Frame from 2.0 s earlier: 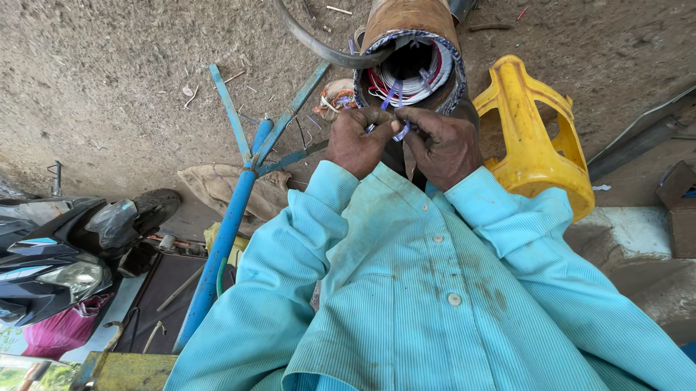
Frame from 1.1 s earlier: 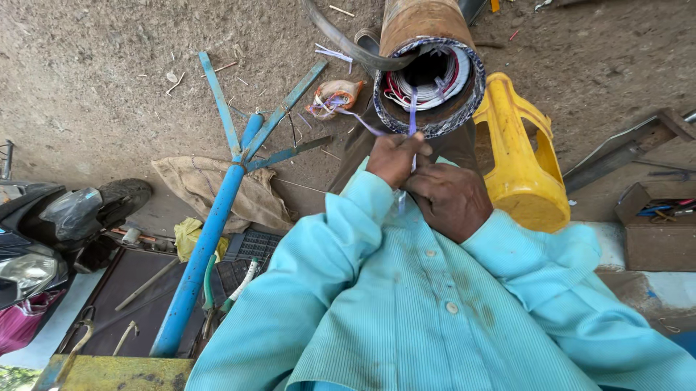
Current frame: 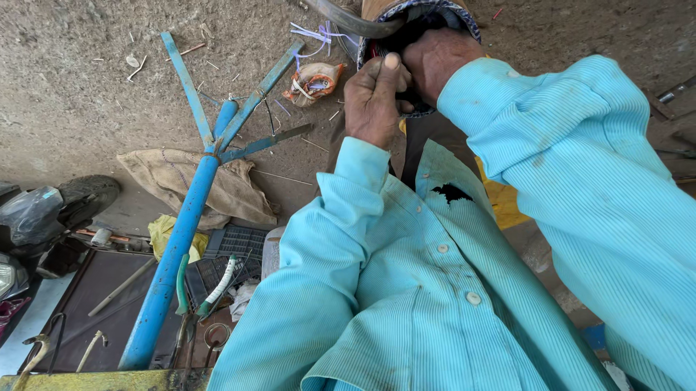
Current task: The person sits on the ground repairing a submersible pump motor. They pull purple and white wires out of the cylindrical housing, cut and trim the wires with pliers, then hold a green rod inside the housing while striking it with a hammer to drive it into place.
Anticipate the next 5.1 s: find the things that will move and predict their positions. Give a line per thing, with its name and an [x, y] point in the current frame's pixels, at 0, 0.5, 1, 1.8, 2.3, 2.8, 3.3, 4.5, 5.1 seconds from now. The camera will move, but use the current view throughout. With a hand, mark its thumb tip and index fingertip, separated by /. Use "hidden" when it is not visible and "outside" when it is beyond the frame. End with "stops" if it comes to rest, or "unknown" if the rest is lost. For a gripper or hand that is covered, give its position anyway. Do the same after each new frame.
purple binding ribbon: [353, 49] [362, 76] [401, 96] [398, 106] [402, 102] [377, 83] [375, 81] [432, 88] [408, 76]
left hand: [392, 49]/[406, 73] [392, 76]/[400, 112] [385, 106]/[398, 129] [381, 97]/[399, 122] [387, 92]/[403, 117] [392, 88]/[409, 110] [397, 89]/[412, 112] [430, 109]/[435, 120] [410, 103]/[410, 106]
right hand: [415, 78]/[414, 75] [412, 74]/[414, 68] [416, 78]/[415, 70] [386, 62]/[400, 55] [386, 50]/[402, 44] [397, 65]/[398, 27] [394, 65]/[394, 32] [444, 96]/[448, 98] [443, 44]/[434, 41]

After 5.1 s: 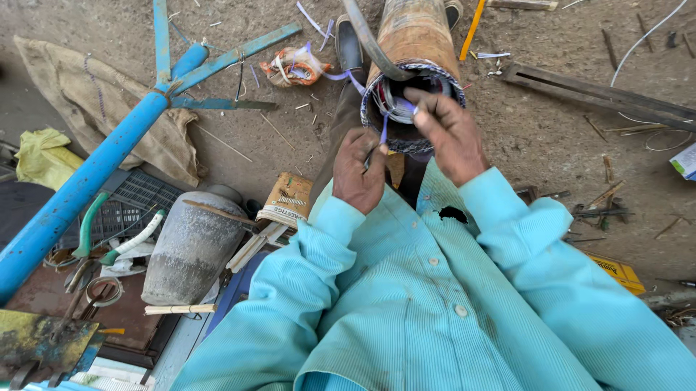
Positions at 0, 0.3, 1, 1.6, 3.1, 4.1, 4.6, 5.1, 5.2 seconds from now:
purple binding ribbon: [386, 125] [393, 117] [388, 134] [380, 135] [376, 157] [372, 136] [352, 157] [342, 149] [339, 148]
left hand: [380, 146]/[378, 147] [386, 113]/[389, 134] [372, 107]/[380, 133] [378, 152]/[373, 164] [387, 148]/[386, 141] [368, 148]/[363, 164] [381, 102]/[374, 106] [346, 112]/[348, 102] [343, 109]/[344, 102]
right hand: [419, 116]/[414, 109] [428, 86]/[424, 102] [424, 135]/[416, 146] [401, 145]/[393, 159] [370, 158]/[377, 156] [373, 157]/[366, 149] [349, 176]/[340, 175] [345, 175]/[336, 173] [340, 175]/[330, 175]

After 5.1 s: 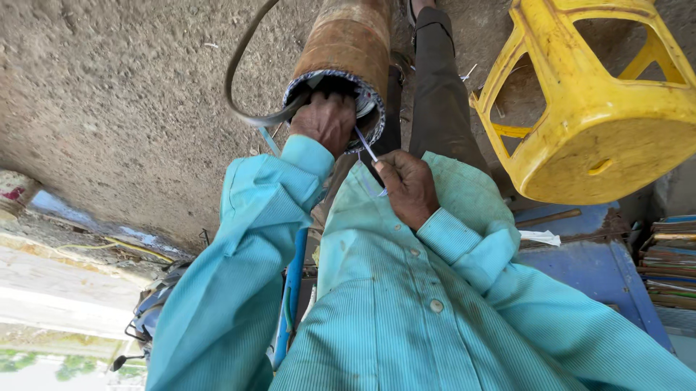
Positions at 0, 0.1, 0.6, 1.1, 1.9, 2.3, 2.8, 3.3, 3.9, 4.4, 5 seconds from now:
purple binding ribbon: [367, 146] [366, 147] [362, 142] [366, 144] [359, 146] [363, 138] [376, 135] [365, 137] [376, 134] [390, 172] [372, 138]
left hand: [346, 117]/[344, 107] [345, 116]/[343, 109] [337, 114]/[340, 97] [336, 114]/[330, 108] [350, 105]/[346, 104] [350, 101]/[350, 102] [351, 92]/[353, 95] [342, 119]/[339, 117] [368, 115]/[371, 106] [377, 127]/[377, 120] [357, 120]/[361, 110]
right hand: [380, 165]/[377, 168] [378, 169]/[376, 173] [379, 166]/[372, 164] [379, 168]/[376, 163] [342, 123]/[335, 138] [378, 122]/[380, 149] [406, 119]/[403, 143] [408, 118]/[408, 147] [401, 103]/[398, 132] [395, 105]/[392, 132] [384, 108]/[386, 129]

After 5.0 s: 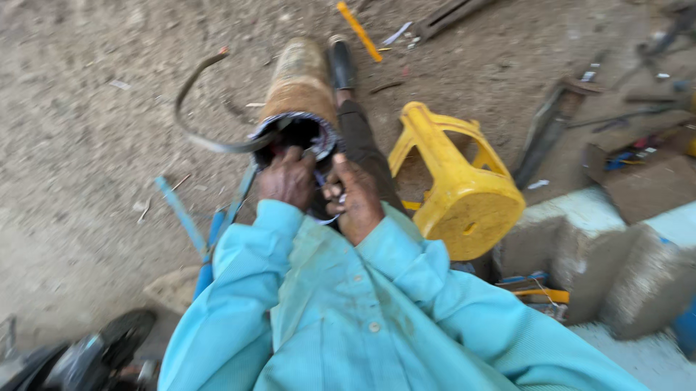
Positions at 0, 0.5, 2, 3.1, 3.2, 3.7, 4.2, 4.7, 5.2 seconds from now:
purple binding ribbon: [322, 185] [331, 216] [312, 193] [327, 182] [334, 179] [366, 100] [325, 90] [311, 177] [311, 177]
left hand: [306, 170]/[310, 162] [314, 167]/[317, 154] [294, 151]/[292, 157] [308, 149]/[301, 147] [310, 147]/[303, 145] [294, 185]/[298, 185] outside outside outside
right hand: [341, 159]/[340, 176] [351, 158]/[346, 179] [345, 180]/[342, 203] [355, 169]/[355, 191] [356, 161]/[357, 182] [408, 73]/[416, 62] [349, 44]/[356, 37] [396, 128]/[400, 109] [413, 130]/[417, 108]

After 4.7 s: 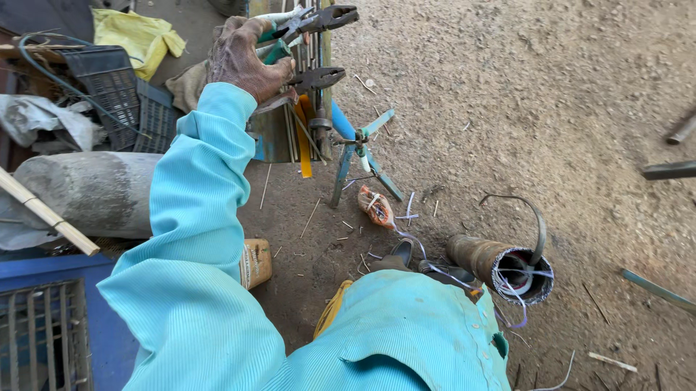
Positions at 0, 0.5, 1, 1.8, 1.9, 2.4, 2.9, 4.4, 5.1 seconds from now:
purple binding ribbon: [509, 299] [509, 299] [509, 299] [506, 325] [473, 277] [514, 325] [517, 326] [513, 357] [462, 298]
green-handled pliers: [291, 28] [294, 31] [282, 139] [478, 337] [481, 338] [496, 332] [499, 329] [495, 343] [383, 204]
left hand: [290, 62]/[268, 24] [298, 58]/[274, 32] [336, 135]/[325, 125] [488, 361]/[485, 358] [490, 360]/[485, 360] [503, 348]/[505, 351] [505, 346]/[508, 349] [501, 364]/[493, 371] [389, 239]/[375, 218]
right hand: [532, 357]/[530, 356] [511, 363]/[512, 363] [542, 357]/[547, 350] [497, 296]/[501, 299] [499, 293]/[503, 299] [509, 293]/[507, 300] [512, 297]/[512, 304] [533, 320]/[524, 332] [487, 320]/[479, 311]

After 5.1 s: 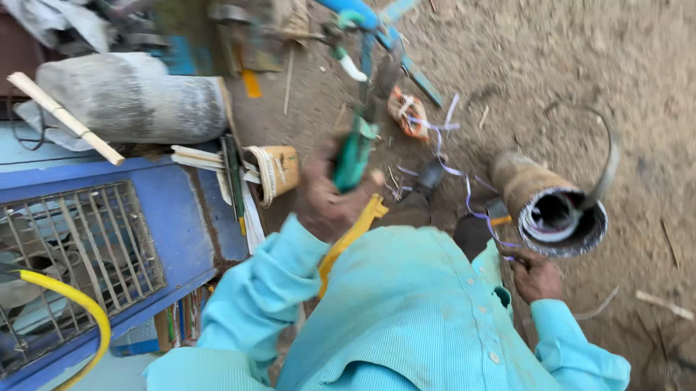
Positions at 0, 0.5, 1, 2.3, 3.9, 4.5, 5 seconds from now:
rusty cylindrical motor housing with cable: [547, 206] [547, 206] [547, 206] [546, 204] [539, 200] [531, 188] [532, 187]
purple binding ribbon: [489, 226] [471, 156] stops
left hand: [370, 178]/[356, 148] outside unknown
right hand: [508, 256]/[502, 245] [538, 224]/[540, 204] [594, 208]/[591, 163] [595, 232]/[600, 221] [552, 243]/[548, 249] [539, 239]/[548, 234] [544, 246]/[547, 239]

